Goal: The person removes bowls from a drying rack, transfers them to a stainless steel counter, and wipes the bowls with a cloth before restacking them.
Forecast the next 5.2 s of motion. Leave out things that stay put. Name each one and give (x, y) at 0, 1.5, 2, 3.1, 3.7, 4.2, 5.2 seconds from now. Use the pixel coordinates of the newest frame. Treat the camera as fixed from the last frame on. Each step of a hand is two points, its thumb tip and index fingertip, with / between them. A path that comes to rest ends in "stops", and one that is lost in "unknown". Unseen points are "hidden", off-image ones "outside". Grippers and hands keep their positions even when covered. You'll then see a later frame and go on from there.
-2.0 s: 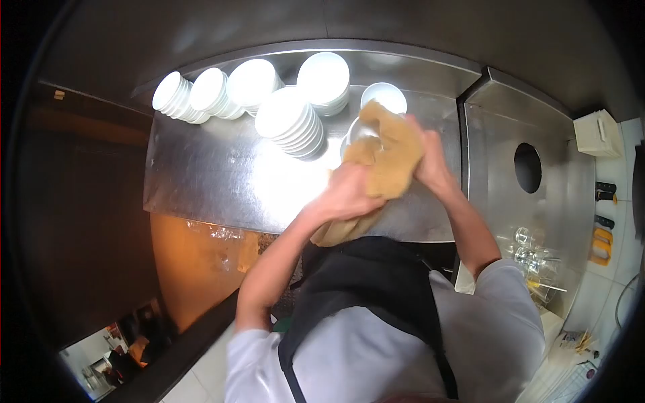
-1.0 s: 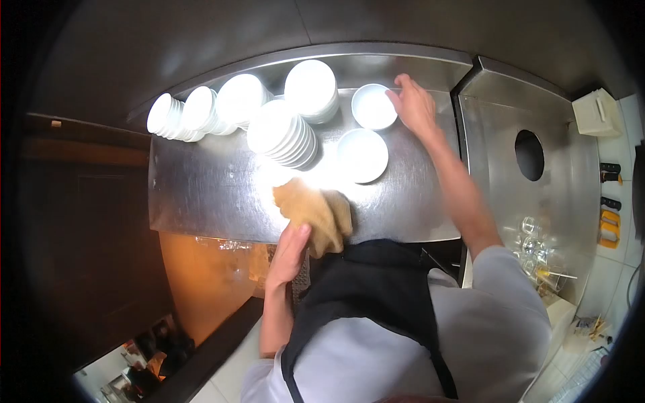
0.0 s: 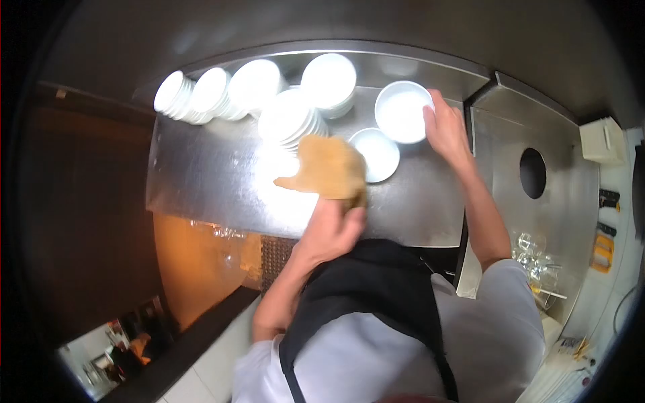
tan cloth: (329, 171) (192, 275) (253, 267) (275, 251) (261, 226) (302, 229) (315, 205)
white bowl: (376, 154) (376, 154) (376, 154) (376, 154) (376, 154) (385, 139) (409, 102)
white bowl: (404, 112) (317, 196) (316, 193) hidden hidden hidden hidden
white bowl: hidden (397, 110) (401, 108) (302, 207) (314, 193) (348, 182) (367, 175)
left hand: (359, 209)/(356, 184) (192, 278)/(193, 257) (236, 273)/(240, 253) (291, 236)/(283, 214) (260, 229)/(246, 196) (328, 190)/(321, 186) (286, 191)/(296, 165)
right hand: (427, 108)/(427, 95) (331, 195)/(339, 180) (411, 113)/(413, 110) (318, 202)/(315, 189) (326, 183)/(333, 168) (402, 135)/(410, 128) (357, 83)/(358, 68)

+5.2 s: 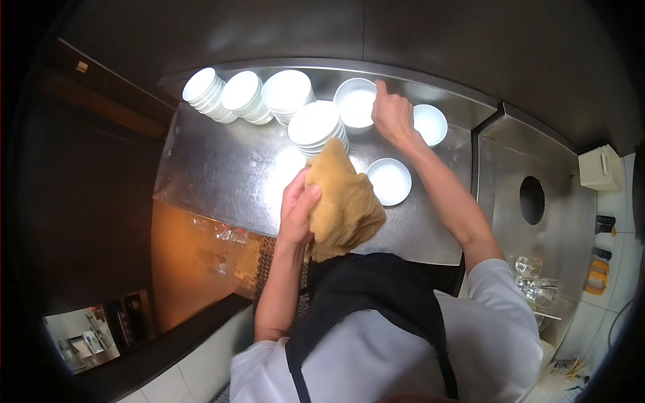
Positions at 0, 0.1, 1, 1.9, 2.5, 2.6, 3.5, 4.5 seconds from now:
tan cloth: (341, 205) (347, 201) (373, 179) (312, 241) (292, 250) (288, 242) (306, 229) (355, 243)
white bowl: (357, 102) (357, 101) (377, 154) (394, 175) (388, 182) (388, 182) (388, 182) hidden
white bowl: hidden hidden (359, 103) (359, 103) (355, 103) (354, 103) (371, 153) (393, 175)
left hand: (316, 188)/(326, 167) (329, 180)/(338, 163) (384, 208)/(386, 179) (284, 259)/(288, 221) (296, 260)/(299, 232) (289, 258)/(291, 230) (339, 238)/(325, 206) (361, 246)/(360, 220)
right hand: (382, 103)/(383, 89) (383, 98)/(384, 87) (404, 149)/(399, 134) (409, 167)/(412, 153) (373, 100)/(379, 92) (373, 96)/(375, 87) (394, 141)/(390, 120) (408, 161)/(411, 153)

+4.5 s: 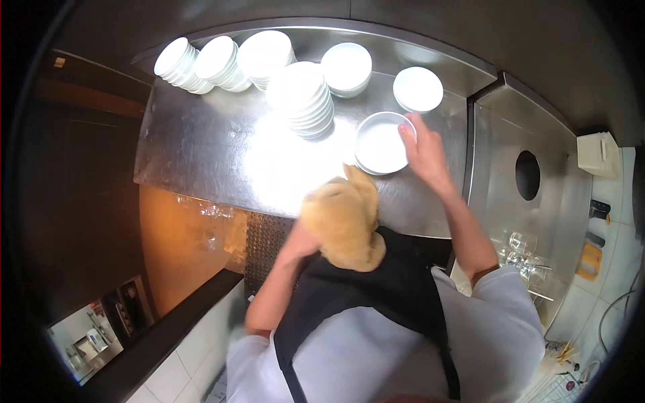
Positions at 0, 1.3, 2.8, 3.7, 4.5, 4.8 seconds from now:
tan cloth: (343, 220) (342, 187) (303, 214) (302, 207) (321, 180) (312, 189)
white bowl: (346, 65) (351, 157) (373, 138) stops
white bowl: hidden (342, 69) (347, 72) (350, 79) (283, 152) (313, 176)
left hand: (350, 223)/(348, 194) (338, 158)/(330, 135) (286, 194)/(281, 177) (289, 196)/(285, 175) (311, 155)/(293, 138) (304, 175)/(303, 162)
right hand: (401, 127)/(405, 119) (356, 164)/(345, 141) (370, 63)/(367, 54) (367, 61)/(365, 54) (339, 156)/(319, 133) (337, 183)/(328, 157)

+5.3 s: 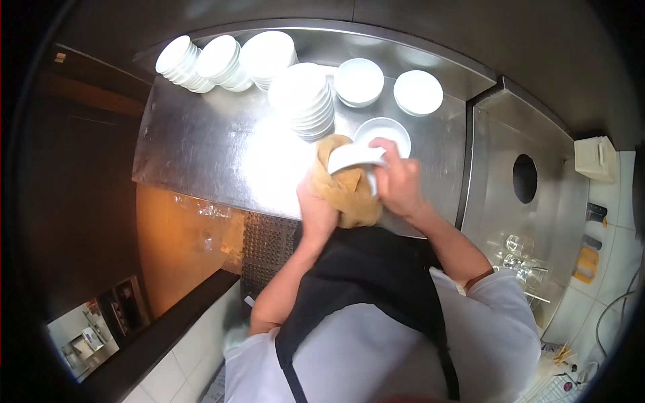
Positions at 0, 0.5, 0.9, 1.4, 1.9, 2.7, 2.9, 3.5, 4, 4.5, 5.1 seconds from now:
tan cloth: (348, 189) (336, 202) (342, 201) (308, 202) (338, 179) (347, 218) (311, 210) (306, 210) (303, 199) (325, 181) (332, 191)
white bowl: (356, 158) (384, 141) (364, 137) (364, 137) (364, 137) hidden hidden hidden hidden hidden hidden
white bowl: (359, 81) (359, 81) (359, 81) (358, 79) (361, 91) (370, 133) (378, 141) (377, 136) stops
white bowl: hidden hidden hidden hidden (358, 85) (358, 85) (358, 85) (353, 85) (367, 69) (333, 167) (332, 159)
left hand: (345, 179)/(340, 171) (317, 196)/(319, 182) (328, 196)/(328, 176) (287, 206)/(283, 178) (324, 151)/(319, 120) (340, 215)/(340, 188) (282, 208)/(285, 180) (279, 211)/(277, 183) (281, 204)/(272, 172) (314, 162)/(316, 126) (316, 179)/(317, 168)
right hand: (379, 165)/(374, 145) (396, 126)/(396, 115) (386, 121)/(398, 120) (383, 70)/(384, 63) (355, 155)/(338, 131) (392, 124)/(396, 111) (390, 123)/(400, 117) (377, 75)/(373, 63) (392, 74)/(387, 56) (335, 184)/(332, 147) (352, 164)/(354, 137)

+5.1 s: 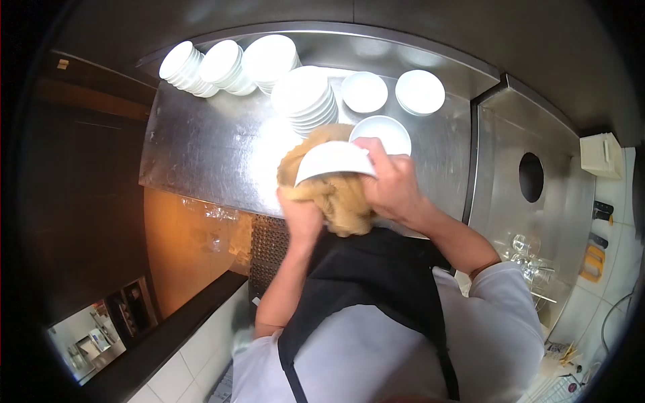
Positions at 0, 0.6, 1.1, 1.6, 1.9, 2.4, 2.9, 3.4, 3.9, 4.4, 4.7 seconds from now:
tan cloth: (336, 193) (305, 211) (287, 206) (314, 190) (313, 184) (322, 204) (340, 209) (362, 177) (328, 197) (301, 200) (304, 172)
white bowl: (335, 162) (381, 143) (381, 143) (381, 143) (381, 143) (381, 143) hidden hidden hidden hidden hidden
white bowl: (364, 92) (364, 92) (358, 93) (331, 143) (284, 125) (300, 166) (383, 146) (385, 125) (382, 123) (372, 59) (370, 53)
left hand: (320, 182)/(320, 171) (268, 212)/(277, 186) (242, 205)/(249, 183) (320, 188)/(275, 120) (288, 123)/(277, 99) (302, 162)/(293, 154) (340, 194)/(332, 155) (352, 146)/(345, 124) (300, 178)/(306, 163) (249, 198)/(263, 176) (256, 134)/(268, 125)
right hand: (355, 166)/(356, 140) (382, 109)/(396, 108) (371, 77)/(367, 70) (355, 110)/(345, 91) (312, 129)/(302, 95) (323, 167)/(325, 138) (399, 125)/(403, 118) (407, 120)/(401, 122) (364, 166)/(396, 128) (352, 101)/(396, 80) (359, 114)/(391, 95)

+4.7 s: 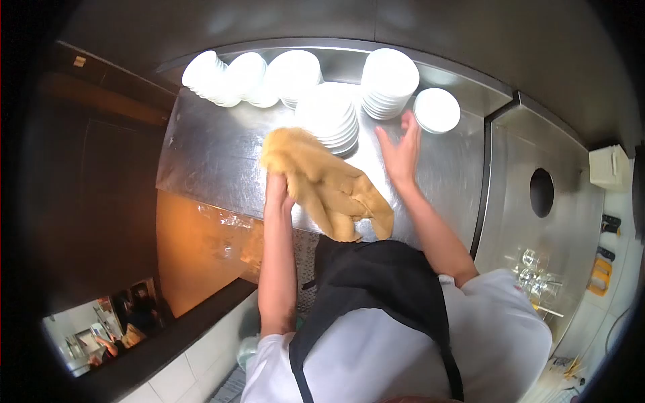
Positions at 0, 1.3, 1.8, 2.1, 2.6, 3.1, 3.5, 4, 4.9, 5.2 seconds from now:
tan cloth: (324, 185) (342, 146) (263, 199) (289, 188) (325, 173) (312, 111) (286, 137) (295, 186) (337, 133) (337, 111)
white bowl: (324, 109) (329, 99) (327, 106) (317, 173) (394, 170) (385, 163) (383, 164) (383, 164) hidden hidden
white bowl: hidden hidden hidden (340, 110) (340, 110) (340, 110) (337, 112) (316, 105) (388, 163) (386, 158)
left hand: (279, 147)/(290, 139) (352, 149)/(347, 118) (236, 181)/(242, 165) (324, 219)/(280, 185) (335, 145)/(319, 122) (359, 139)/(337, 120) (251, 99)/(272, 94) (263, 179)/(277, 153) (339, 104)/(300, 76) (354, 137)/(350, 103)
right hand: (379, 131)/(409, 114) (354, 101)/(351, 87) (355, 91)/(349, 78) (322, 175)/(322, 158) (410, 165)/(411, 159) (400, 152)/(408, 148) (358, 102)/(364, 91) (348, 98)/(352, 82) (403, 158)/(404, 149) (402, 156)/(404, 139)

